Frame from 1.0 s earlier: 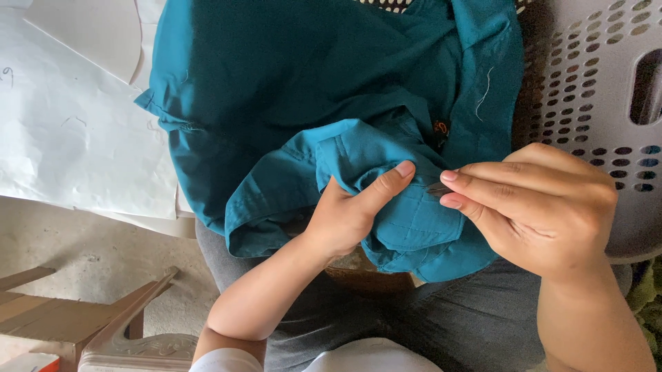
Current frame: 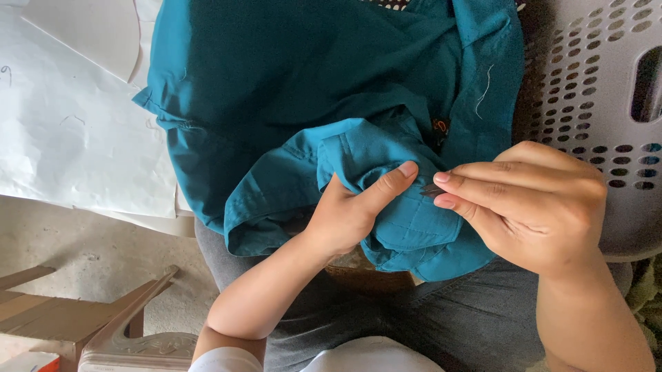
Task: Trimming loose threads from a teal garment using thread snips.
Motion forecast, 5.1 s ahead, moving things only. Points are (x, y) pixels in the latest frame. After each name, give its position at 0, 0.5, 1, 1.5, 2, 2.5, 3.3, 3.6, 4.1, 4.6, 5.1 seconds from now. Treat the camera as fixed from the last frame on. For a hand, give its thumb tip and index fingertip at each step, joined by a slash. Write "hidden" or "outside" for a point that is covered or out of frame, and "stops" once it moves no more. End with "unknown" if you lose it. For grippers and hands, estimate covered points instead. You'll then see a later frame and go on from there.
teal garment: (341, 119) (342, 119) (345, 120) (351, 122) (361, 126) (362, 125) (350, 122) (344, 118) (338, 116) stops
black thread snips: (434, 190) (433, 189) (469, 185) (548, 150) (540, 154) (543, 197) (543, 224) (516, 247) (467, 203) (450, 203) (444, 206)
left hand: (413, 168)/(401, 184) (411, 167)/(397, 184) (397, 188)/(423, 175) (336, 198)/(382, 163) (338, 192)/(384, 168) (310, 166)/(386, 144) (313, 162)/(382, 137) (314, 161)/(381, 130) (305, 156)/(373, 125) (311, 156)/(371, 124) (311, 155)/(380, 126)
right hand: (433, 188)/(441, 182) (436, 187)/(441, 182) (419, 202)/(432, 171) (492, 156)/(525, 167) (491, 141)/(467, 164) (438, 223)/(531, 212) (451, 208)/(528, 234) (433, 204)/(501, 242) (451, 204)/(457, 181) (434, 206)/(444, 187) (425, 213)/(436, 192)

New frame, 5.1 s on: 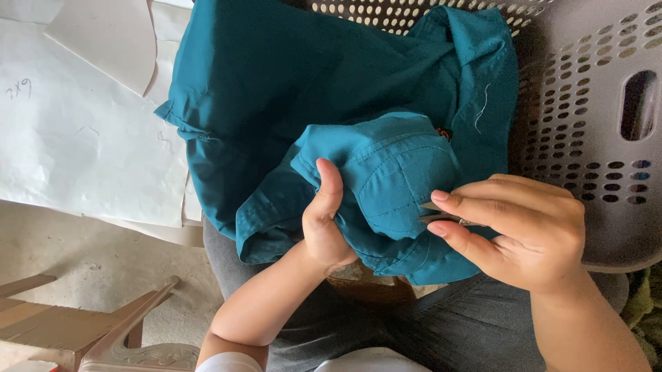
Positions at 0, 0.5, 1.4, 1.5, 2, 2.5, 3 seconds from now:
black thread snips: (445, 213) (431, 212) (487, 210) (511, 182) (526, 222) (488, 201) (443, 206)
left hand: (321, 166)/(384, 140) (321, 165)/(375, 136) (319, 167)/(372, 136) (321, 166)/(379, 140) (349, 178)/(386, 153) (411, 209)/(398, 156) (415, 212)/(401, 161)
right hand: (427, 220)/(437, 200) (430, 219)/(438, 200) (465, 210)/(462, 189) (524, 200)/(494, 173) (450, 200)/(517, 219) (477, 198)/(475, 181) (440, 211)/(456, 198)

